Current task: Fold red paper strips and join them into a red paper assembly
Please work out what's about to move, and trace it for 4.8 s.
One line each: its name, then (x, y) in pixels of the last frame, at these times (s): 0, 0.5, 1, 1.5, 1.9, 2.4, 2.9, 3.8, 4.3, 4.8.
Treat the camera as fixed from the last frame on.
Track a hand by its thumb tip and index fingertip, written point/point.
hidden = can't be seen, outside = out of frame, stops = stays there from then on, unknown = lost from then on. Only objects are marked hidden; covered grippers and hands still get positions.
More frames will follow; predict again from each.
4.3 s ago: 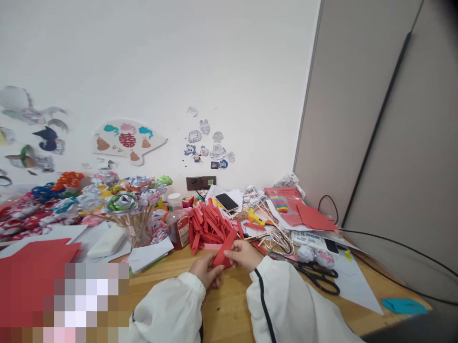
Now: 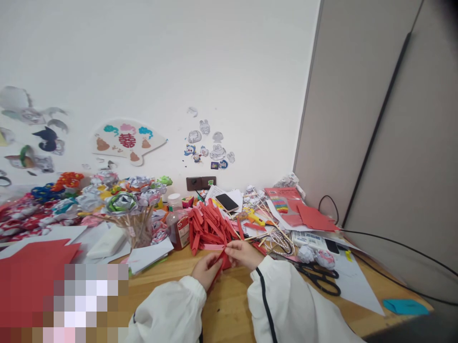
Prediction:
folded red paper strip: (221, 262) (220, 268) (219, 267) (219, 267) (218, 268) (215, 264) (225, 276) (224, 283) (227, 281) (225, 285)
left hand: (226, 258)/(226, 260) (225, 257)/(225, 266) (223, 260)/(225, 258) (223, 258)/(221, 268) (222, 260)/(221, 265) (220, 256)/(220, 256) (214, 246)/(222, 254) (222, 257)/(220, 261) (216, 248)/(220, 256) (222, 257)/(219, 262)
right hand: (226, 250)/(225, 254) (225, 260)/(228, 258) (227, 252)/(227, 256) (224, 259)/(226, 262) (222, 261)/(228, 267) (220, 263)/(226, 268) (225, 254)/(227, 261) (224, 258)/(227, 264) stops

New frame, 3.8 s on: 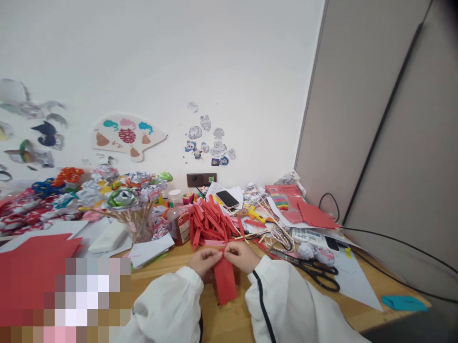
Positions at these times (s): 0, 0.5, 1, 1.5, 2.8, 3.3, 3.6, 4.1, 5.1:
folded red paper strip: (225, 278) (227, 276) (226, 280) (225, 280) (221, 250) (223, 264) (222, 263) (220, 264) (218, 261)
left hand: (223, 253)/(220, 256) (216, 244)/(220, 252) (222, 252)/(219, 258) (222, 253)/(218, 259) (217, 247)/(209, 251) (229, 262)/(230, 259) (227, 259)/(229, 254) (221, 257)/(224, 256) (223, 252)/(225, 253)
right hand: (225, 254)/(227, 260) (224, 254)/(227, 259) (224, 256)/(227, 261) (224, 256)/(226, 260) (229, 246)/(230, 247) (231, 241)/(223, 245) (230, 243)/(222, 246) (226, 249)/(225, 249) (226, 250)/(226, 254)

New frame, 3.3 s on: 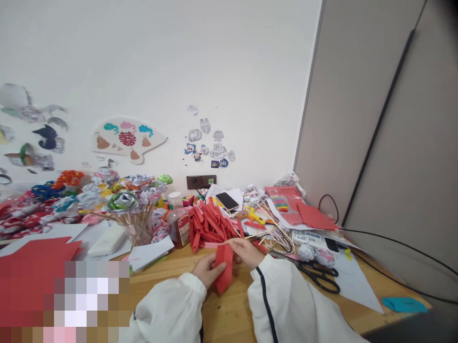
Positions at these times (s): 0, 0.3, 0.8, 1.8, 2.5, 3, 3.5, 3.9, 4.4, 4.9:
folded red paper strip: (223, 267) (222, 266) (220, 267) (218, 264) (217, 263) (222, 269) (224, 274) (224, 279) (226, 281) (231, 279)
left hand: (229, 264)/(230, 261) (227, 262)/(229, 256) (221, 260)/(224, 258) (223, 255)/(225, 255) (221, 254)/(223, 253) (220, 251)/(227, 255) unknown
right hand: (230, 243)/(223, 247) (229, 246)/(222, 249) (226, 251)/(225, 252) (226, 252)/(226, 257) (223, 252)/(227, 261) (226, 251)/(230, 259) (227, 257)/(230, 264) (227, 259)/(230, 266) stops

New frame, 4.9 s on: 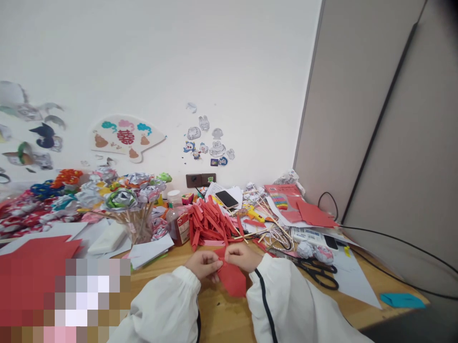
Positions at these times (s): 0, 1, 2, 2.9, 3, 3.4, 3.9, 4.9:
folded red paper strip: (231, 276) (222, 250) (222, 251) (222, 259) (224, 259) (223, 266) (217, 246) (222, 247)
left hand: (224, 262)/(219, 268) (215, 245)/(207, 251) (218, 248)/(217, 245) (221, 256)/(222, 258) (220, 255)/(221, 258) (223, 263)/(221, 270) (219, 247)/(212, 250) (214, 247)/(214, 242)
right hand: (226, 259)/(228, 263) (231, 245)/(229, 242) (233, 242)/(227, 243) (227, 254)/(225, 254) (229, 250)/(229, 252) (227, 253)/(227, 255) (225, 255)/(223, 244) (232, 241)/(228, 238)

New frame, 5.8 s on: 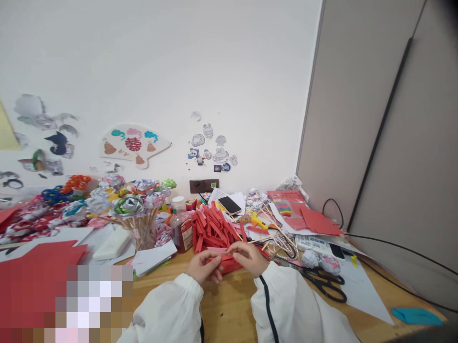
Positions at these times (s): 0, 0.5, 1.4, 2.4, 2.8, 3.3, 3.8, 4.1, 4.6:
folded red paper strip: (225, 257) (222, 261) (222, 259) (222, 260) (222, 259) (222, 256) (219, 251) stops
left hand: (223, 257)/(221, 258) (224, 258)/(219, 261) (222, 260)/(217, 257) (222, 255)/(219, 260) (220, 253)/(216, 260) (218, 250)/(216, 256) (208, 244)/(206, 252) (215, 246)/(212, 252) (210, 244)/(207, 252)
right hand: (233, 257)/(227, 255) (227, 260)/(228, 261) (230, 259)/(225, 257) (227, 261)/(226, 265) (227, 261)/(227, 265) (230, 256)/(235, 264) (236, 249)/(234, 249) (229, 254)/(230, 267) (229, 260)/(226, 255)

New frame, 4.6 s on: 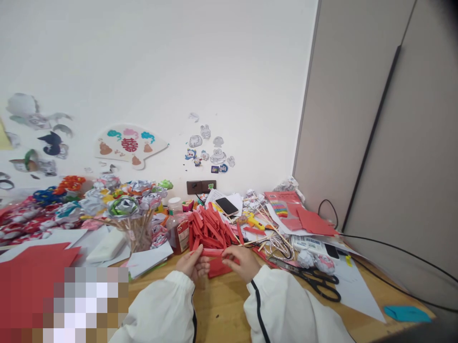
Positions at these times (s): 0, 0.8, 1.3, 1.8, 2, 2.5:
folded red paper strip: (213, 252) (217, 259) stops
left hand: (207, 245)/(204, 253) (216, 261)/(219, 257) (220, 266)/(220, 271) (218, 262)/(216, 272) (218, 261)/(215, 272) (221, 261)/(222, 269)
right hand: (225, 261)/(222, 256) (223, 266)/(220, 268) (224, 267)/(222, 269) (222, 263)/(223, 263) (225, 258)/(223, 254) (223, 265)/(219, 261)

